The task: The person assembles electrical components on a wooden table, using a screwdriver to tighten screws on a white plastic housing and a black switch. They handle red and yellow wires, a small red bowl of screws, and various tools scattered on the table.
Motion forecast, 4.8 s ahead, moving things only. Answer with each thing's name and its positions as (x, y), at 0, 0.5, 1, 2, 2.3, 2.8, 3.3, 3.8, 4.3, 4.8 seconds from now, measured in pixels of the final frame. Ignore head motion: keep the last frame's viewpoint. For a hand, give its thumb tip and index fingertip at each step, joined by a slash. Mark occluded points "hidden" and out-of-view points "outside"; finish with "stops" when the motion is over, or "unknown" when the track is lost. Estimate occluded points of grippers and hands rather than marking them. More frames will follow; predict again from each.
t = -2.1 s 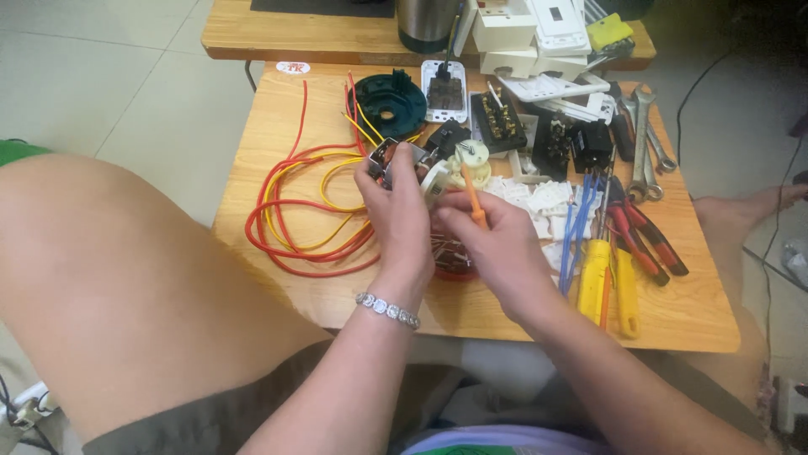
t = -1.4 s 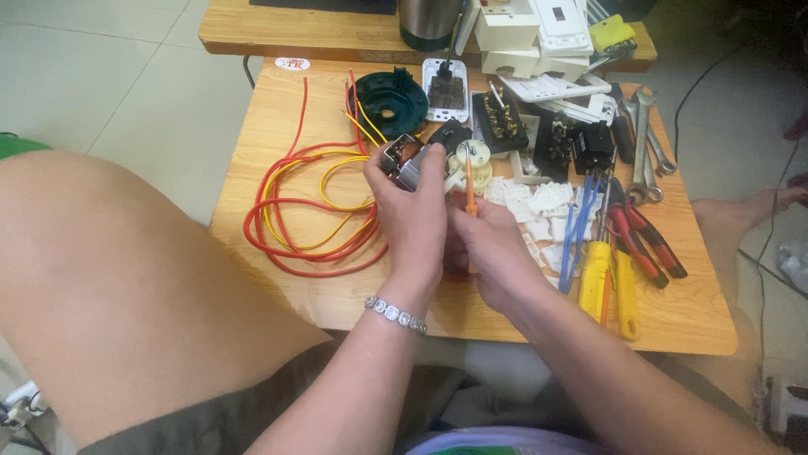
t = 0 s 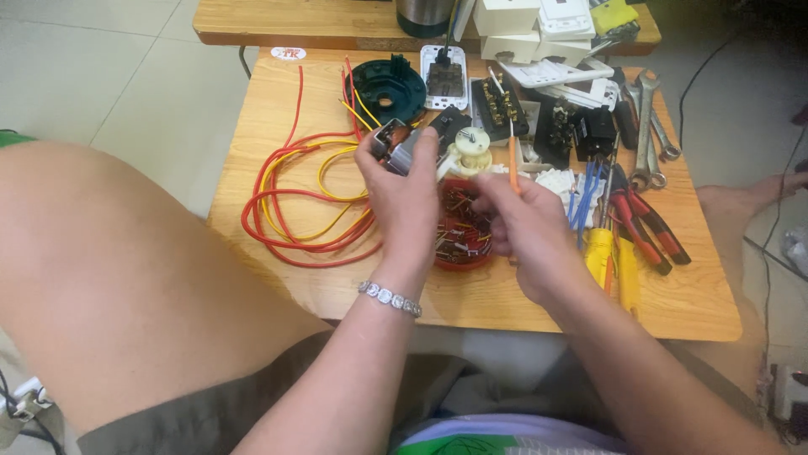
small metal electric motor: (398, 147) (415, 146) (390, 148) (367, 155) (382, 157) (358, 157) (389, 152) (412, 159) (423, 161) (428, 167)
orange screwdriver: (514, 179) (498, 196) (498, 205) (533, 158) (526, 162) (456, 172) (464, 181) (477, 215) (485, 204) (477, 193)
round white plastic housing: (446, 166) (464, 203) (461, 209) (499, 146) (482, 161) (423, 166) (429, 180) hidden hidden hidden
bundle of red and yellow wires: (311, 200) (311, 200) (311, 200) (311, 200) (311, 200) (286, 195) (287, 191) (294, 188) stops
left hand: (427, 126)/(376, 130) (452, 132)/(397, 124) (418, 126)/(373, 135) (388, 131)/(345, 145) (409, 137)/(364, 148) (386, 128)/(342, 145) (354, 122)/(362, 140) (373, 117)/(397, 139) (393, 117)/(409, 138) (417, 118)/(403, 131)
right hand: (484, 178)/(476, 190) (460, 178)/(457, 196) (465, 217)/(464, 215) (501, 174)/(516, 159) (487, 183)/(500, 166) (440, 188)/(441, 179) (460, 201)/(457, 180) (496, 224)/(481, 206) (501, 210)/(483, 194) (494, 208)/(475, 187)

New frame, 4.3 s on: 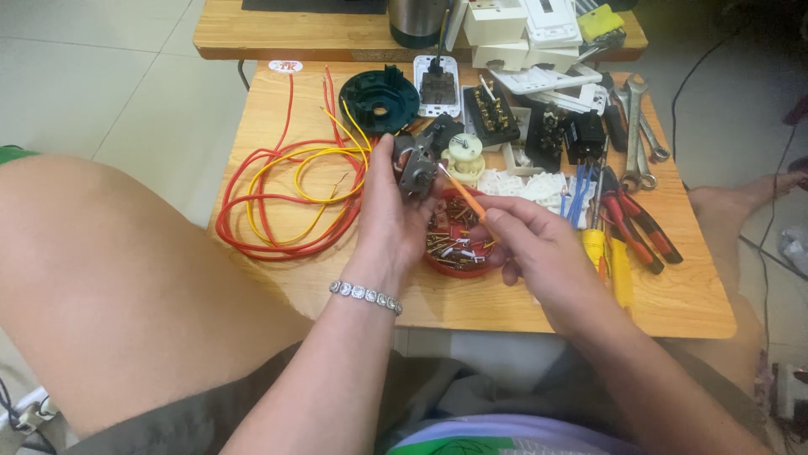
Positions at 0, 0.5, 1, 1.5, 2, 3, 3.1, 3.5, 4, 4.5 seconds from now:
orange screwdriver: (476, 209) (467, 197) (469, 200) (469, 213) (472, 222) (477, 221) (482, 233) (480, 228) (483, 232) (484, 236)
left hand: (385, 126)/(402, 147) (408, 128)/(396, 140) (410, 134)/(394, 144) (415, 136)/(403, 137) (418, 150)/(406, 150) (424, 148)/(402, 148) (425, 148)/(401, 149) (433, 156)/(399, 149) (433, 152)/(403, 148) (436, 150)/(408, 148)
right hand: (491, 213)/(474, 199) (483, 212)/(466, 192) (483, 209)/(464, 193) (490, 212)/(478, 216) (482, 216)/(463, 224) (485, 221)/(461, 222) (486, 224)/(460, 223) (483, 214)/(462, 218) (490, 219)/(467, 223) (486, 223)/(460, 224)

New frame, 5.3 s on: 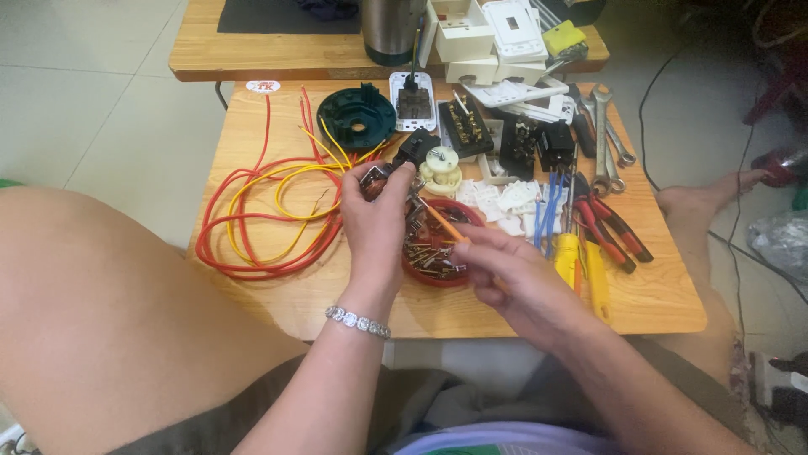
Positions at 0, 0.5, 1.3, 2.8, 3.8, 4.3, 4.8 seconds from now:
small metal electric motor: (385, 187) (387, 189) (388, 189) (390, 189) (393, 190) (398, 191) (405, 198)
orange screwdriver: (457, 235) (465, 247) (459, 242) (465, 249) (464, 262) (463, 263) (484, 246)
left hand: (416, 166)/(386, 164) (417, 168)/(386, 163) (416, 172)/(388, 166) (416, 172)/(388, 168) (423, 177)/(396, 173) stops
right hand: (457, 246)/(447, 228) (458, 246)/(446, 229) (465, 237)/(447, 237) (469, 240)/(451, 226) (469, 246)/(452, 233) (441, 274)/(444, 239) (455, 238)/(446, 235)

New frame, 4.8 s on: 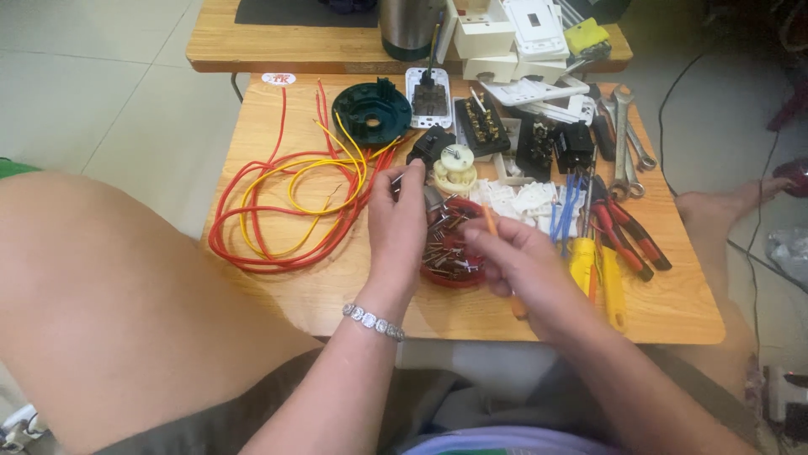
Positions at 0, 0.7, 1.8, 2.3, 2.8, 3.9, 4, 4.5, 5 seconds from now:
small metal electric motor: (420, 196) (424, 197) (399, 189) (399, 189) (399, 188) (400, 186) (401, 186) (404, 189) (409, 185)
orange screwdriver: (499, 246) (487, 223) (486, 227) (471, 233) (474, 216) (443, 229) (442, 229) (443, 237) (439, 238)
left hand: (423, 161)/(418, 171) (425, 163)/(419, 165) (380, 152)/(374, 166) (374, 156)/(368, 166) (380, 153)/(370, 169) (370, 159)/(386, 169) (371, 161)/(387, 171) (365, 157)/(384, 169) (382, 146)/(376, 163)
right hand: (470, 237)/(460, 235) (449, 222)/(452, 223) (467, 241)/(462, 232) (455, 251)/(455, 249) (450, 230)/(457, 226) (451, 241)/(442, 222) (452, 241)/(441, 223) (455, 238)/(442, 233) (450, 247)/(433, 238)

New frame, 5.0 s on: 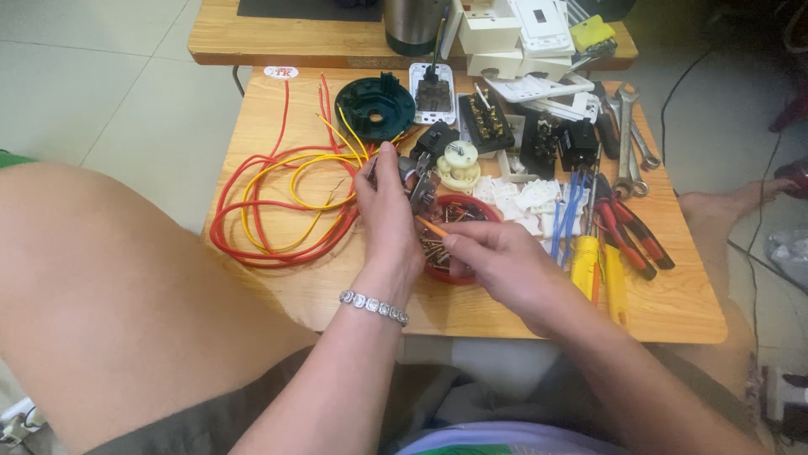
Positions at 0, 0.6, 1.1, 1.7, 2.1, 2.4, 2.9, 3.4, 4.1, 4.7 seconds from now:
orange screwdriver: (442, 234) (442, 234) (446, 235) (446, 234) (447, 234) (457, 237) (458, 238) (457, 235) (466, 238) (465, 236)
left hand: (385, 141)/(379, 157) (382, 143)/(379, 158) (379, 145)/(377, 160) (387, 146)/(385, 163) (390, 148)/(385, 164) (390, 144)/(386, 161) (395, 144)/(390, 159) (427, 148)/(401, 150) (438, 149)/(402, 146) (441, 151)/(405, 147)
right hand: (453, 243)/(436, 234) (456, 243)/(443, 229) (451, 252)/(444, 231) (457, 239)/(449, 228) (456, 241)/(452, 228) (457, 251)/(454, 229) (452, 253)/(453, 234) (472, 236)/(456, 229) (461, 259)/(458, 236) (467, 247)/(461, 232)

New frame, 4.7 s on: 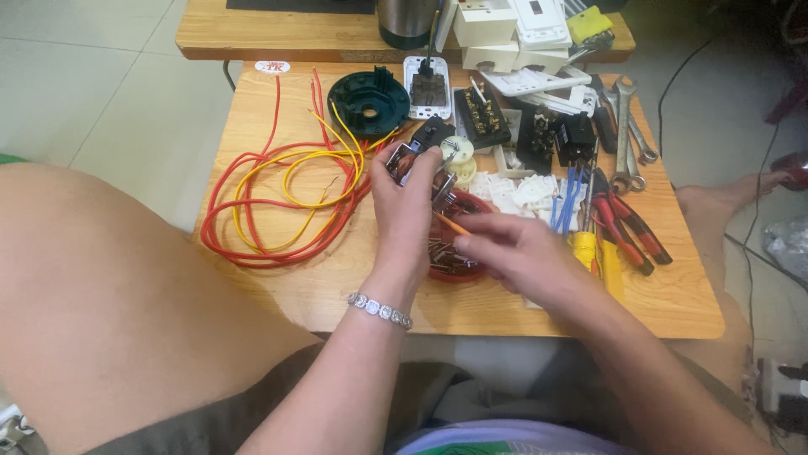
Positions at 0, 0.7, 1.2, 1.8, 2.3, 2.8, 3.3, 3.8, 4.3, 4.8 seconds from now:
small metal electric motor: (420, 174) (420, 173) (421, 171) (420, 171) (428, 169) (436, 160) (447, 159) (450, 162) (369, 147) (370, 159)
orange screwdriver: (463, 233) (466, 236) (463, 240) (472, 235) (467, 229) (483, 237) (479, 248) (485, 229) (507, 194) (464, 211)
left hand: (440, 146)/(402, 142) (439, 147)/(406, 141) (436, 147)/(403, 143) (433, 144)/(402, 141) (401, 133)/(399, 137) (424, 129)/(404, 136) (462, 140)/(426, 127) (461, 146)/(424, 136) (344, 120)/(337, 132) (348, 129)/(339, 148)
right hand: (466, 244)/(460, 229) (463, 254)/(460, 225) (462, 259)/(458, 234) (461, 261)/(454, 217) (466, 251)/(457, 221) (446, 201)/(446, 212) (447, 200)/(456, 203) (449, 206)/(457, 207) (465, 201)/(465, 211) (448, 224)/(448, 229)

